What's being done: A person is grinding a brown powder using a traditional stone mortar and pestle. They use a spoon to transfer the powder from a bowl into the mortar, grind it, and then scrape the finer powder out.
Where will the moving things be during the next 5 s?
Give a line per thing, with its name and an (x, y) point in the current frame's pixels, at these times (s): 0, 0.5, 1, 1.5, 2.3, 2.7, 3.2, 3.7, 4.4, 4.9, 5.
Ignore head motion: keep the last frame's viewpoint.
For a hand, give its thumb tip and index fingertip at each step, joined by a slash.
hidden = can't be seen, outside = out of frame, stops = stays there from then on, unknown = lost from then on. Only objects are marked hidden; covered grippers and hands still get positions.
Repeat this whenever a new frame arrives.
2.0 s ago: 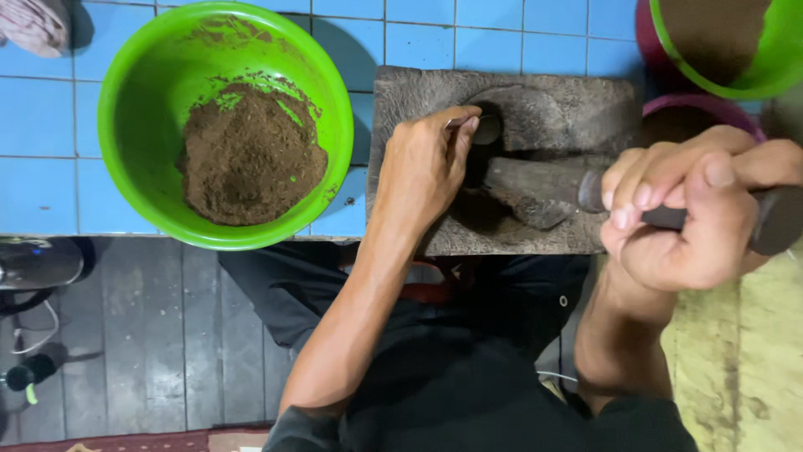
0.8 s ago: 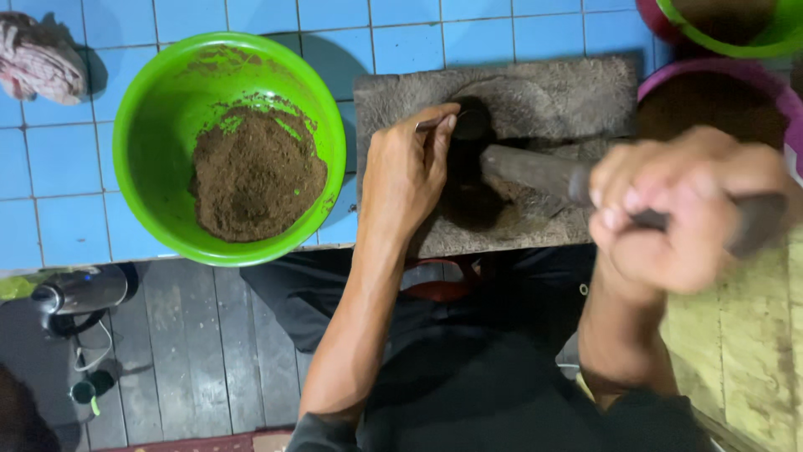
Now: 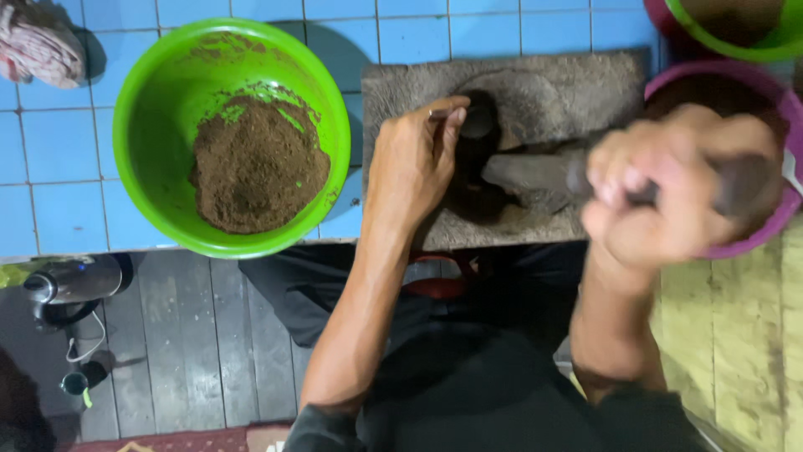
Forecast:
long dark pestle: (577, 176) (574, 206) (565, 197) (559, 182) (556, 177) (564, 207) (562, 190) (576, 193) (575, 190) (578, 199) (587, 219)
right hand: (657, 159)/(656, 175) (646, 182)/(654, 203) (630, 178)/(636, 209) (653, 150)/(634, 179) (637, 143)/(626, 176) (656, 197)/(648, 218) (636, 169)/(628, 197) (661, 181)/(669, 199) (666, 174)/(665, 191) (665, 196)/(667, 219) (616, 232)/(671, 235)

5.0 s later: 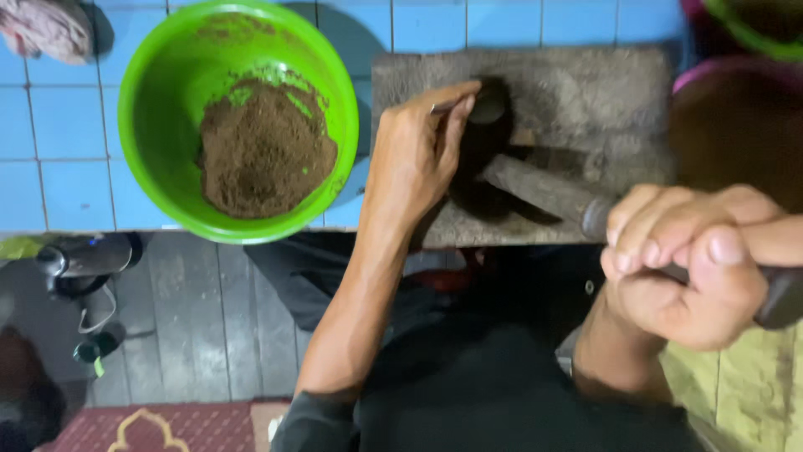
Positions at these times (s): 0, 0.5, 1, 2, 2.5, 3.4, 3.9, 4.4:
long dark pestle: (600, 218) (654, 265) (693, 280) (719, 283) (706, 275) (714, 272) (719, 271) (704, 268)
metal spoon: (459, 105) (488, 151) (511, 152) (515, 195) (453, 175) (484, 176) (522, 155) (495, 186)
left hand: (467, 102)/(478, 88) (476, 139)/(475, 158) (509, 171)/(495, 175) (540, 190)/(550, 171) (472, 164)/(477, 163) (483, 161)/(496, 159) (512, 144)/(523, 146) (475, 173)/(505, 163)
right hand: (630, 233)/(691, 241) (667, 306)/(725, 329) (797, 445)/(778, 364) outside/(786, 364) (734, 307)/(742, 355) (800, 350)/(755, 354) outside/(791, 342) (758, 316)/(749, 358)

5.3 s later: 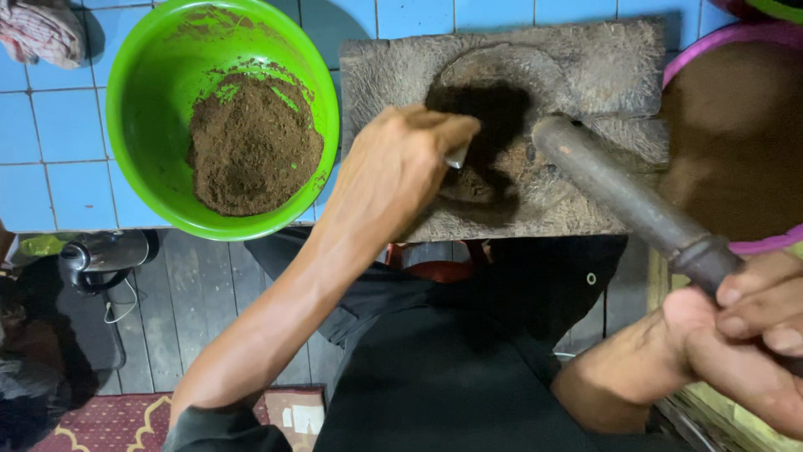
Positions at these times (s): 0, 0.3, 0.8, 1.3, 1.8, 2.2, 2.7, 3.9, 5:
long dark pestle: (698, 254) (682, 217) (558, 155) (573, 123) (596, 105) (502, 112) (516, 197) (452, 274) (410, 268)
metal spoon: (457, 156) (442, 121) (439, 110) (601, 24) (713, 18) (630, 118) (581, 122) (538, 119) (531, 121)
left hand: (443, 142)/(460, 150) (447, 118)/(463, 94) (444, 109)/(457, 89) (592, 43)/(557, 64) (597, 151)/(618, 66) (598, 57)/(516, 130) (593, 178)/(534, 200) (540, 255)/(468, 272) (478, 255)/(427, 265)
right hand: outside/(779, 346) (666, 264)/(761, 289) (757, 89)/(682, 103) (625, 29)/outside outside/(746, 87) (692, 108)/(656, 93) (578, 108)/(574, 115) (554, 132)/(548, 122) (529, 105)/(528, 130)

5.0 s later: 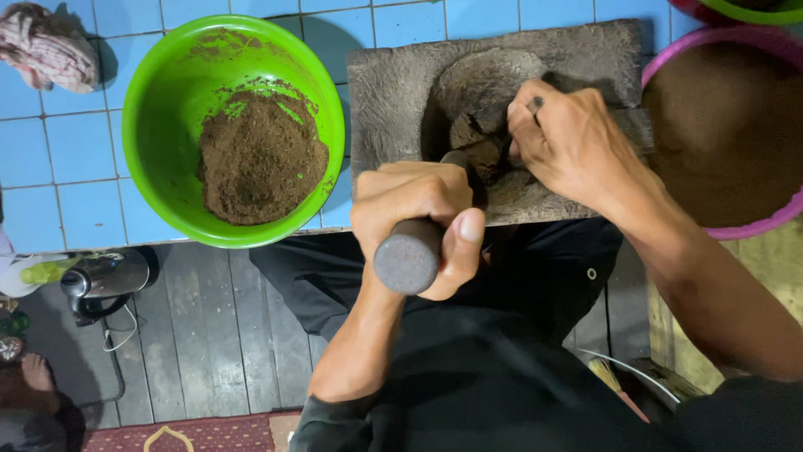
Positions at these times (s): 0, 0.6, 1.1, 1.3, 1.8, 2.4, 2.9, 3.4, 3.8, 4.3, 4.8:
long dark pestle: (419, 234) (449, 204) (493, 162) (507, 154) (505, 176) (472, 247) (391, 242) (380, 238) (453, 191) (510, 156) (523, 160)
metal spoon: (517, 121) (523, 135) (586, 108) (588, 106) (597, 95) (533, 159) (490, 139) (529, 121) (545, 112) (556, 107) (567, 96)
left hand: (478, 211)/(433, 235) (527, 172)/(464, 209) (574, 118)/(512, 164) (569, 115)/(521, 155) (573, 138)/(515, 178) (552, 213)/(486, 243) (459, 200)/(420, 235) (443, 202)/(409, 233) (513, 145)/(479, 185) (576, 110)/(529, 149) (589, 129)/(537, 170)
right hand: (514, 106)/(515, 130) (529, 143)/(520, 136) (606, 91)/(594, 102) (614, 88)/(596, 98) (627, 96)/(597, 96) (533, 140)/(544, 163) (480, 75)/(496, 142) (546, 67)/(535, 111) (554, 104)/(550, 105) (563, 95)/(566, 104) (570, 93)/(570, 101)

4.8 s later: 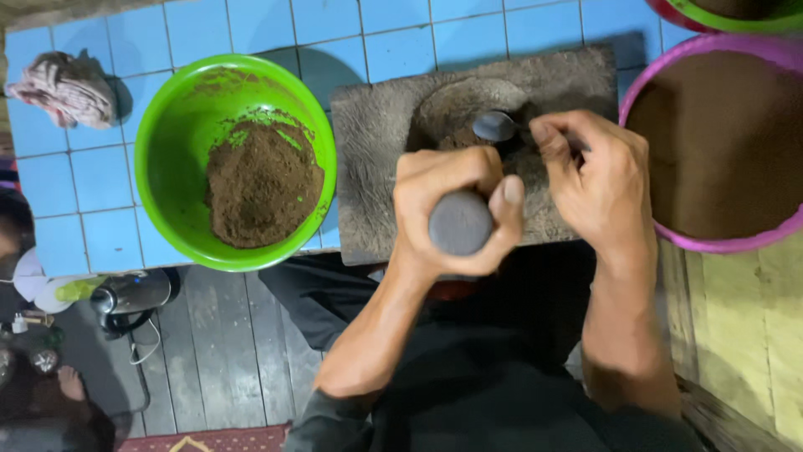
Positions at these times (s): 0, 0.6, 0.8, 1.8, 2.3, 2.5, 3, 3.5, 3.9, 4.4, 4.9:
long dark pestle: (462, 211) (441, 245) (441, 238) (462, 207) (462, 219) (475, 212) (486, 183) (441, 194) (424, 245) (376, 292) (367, 294)
metal spoon: (529, 132) (514, 161) (524, 155) (535, 158) (521, 142) (494, 137) (555, 142) (522, 137) (516, 148) (476, 182) (482, 174)
left hand: (517, 184)/(477, 218) (489, 216)/(454, 253) (495, 206)/(454, 236) (512, 178)/(471, 204) (511, 217)/(468, 221) (523, 198)/(486, 215) (541, 175)/(495, 194) (494, 156)/(463, 192) (482, 219)/(428, 245) (429, 265)/(392, 283) (415, 270)/(388, 286)
right hand: (530, 131)/(535, 135) (522, 156)/(510, 163) (525, 148)/(528, 155) (535, 141)/(531, 145) (530, 138)/(531, 142) (539, 153)/(530, 141) (548, 140)/(536, 143) (524, 137)/(511, 136) (519, 157)/(515, 162) (482, 145)/(487, 194) (494, 195)/(474, 166)

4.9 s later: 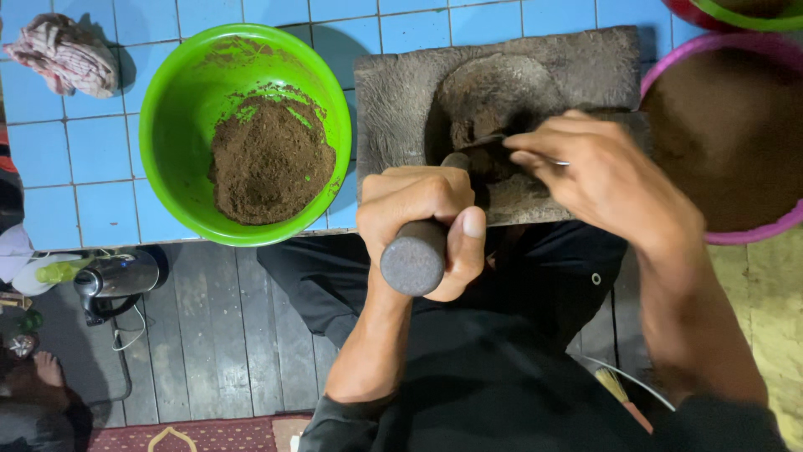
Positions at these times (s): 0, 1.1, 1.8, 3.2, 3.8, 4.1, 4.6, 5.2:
long dark pestle: (422, 236) (486, 160) (499, 183) (428, 250) (419, 249) (420, 236) (459, 206) (507, 131)
metal spoon: (512, 144) (551, 107) (569, 126) (515, 172) (536, 109) (551, 113) (546, 120) (570, 101)
left hand: (480, 207)/(438, 233) (549, 127)/(500, 164) (550, 144)/(511, 177) (515, 207)/(456, 241) (479, 215)/(432, 242) (476, 206)/(436, 235) (525, 167)/(475, 202) (569, 104)/(525, 139)
right hand: (523, 167)/(504, 137) (556, 110)/(546, 103) (573, 113)/(568, 124) (516, 183)/(492, 158) (544, 120)/(524, 104) (553, 128)/(545, 125) (554, 116)/(549, 112) (586, 91)/(573, 88)

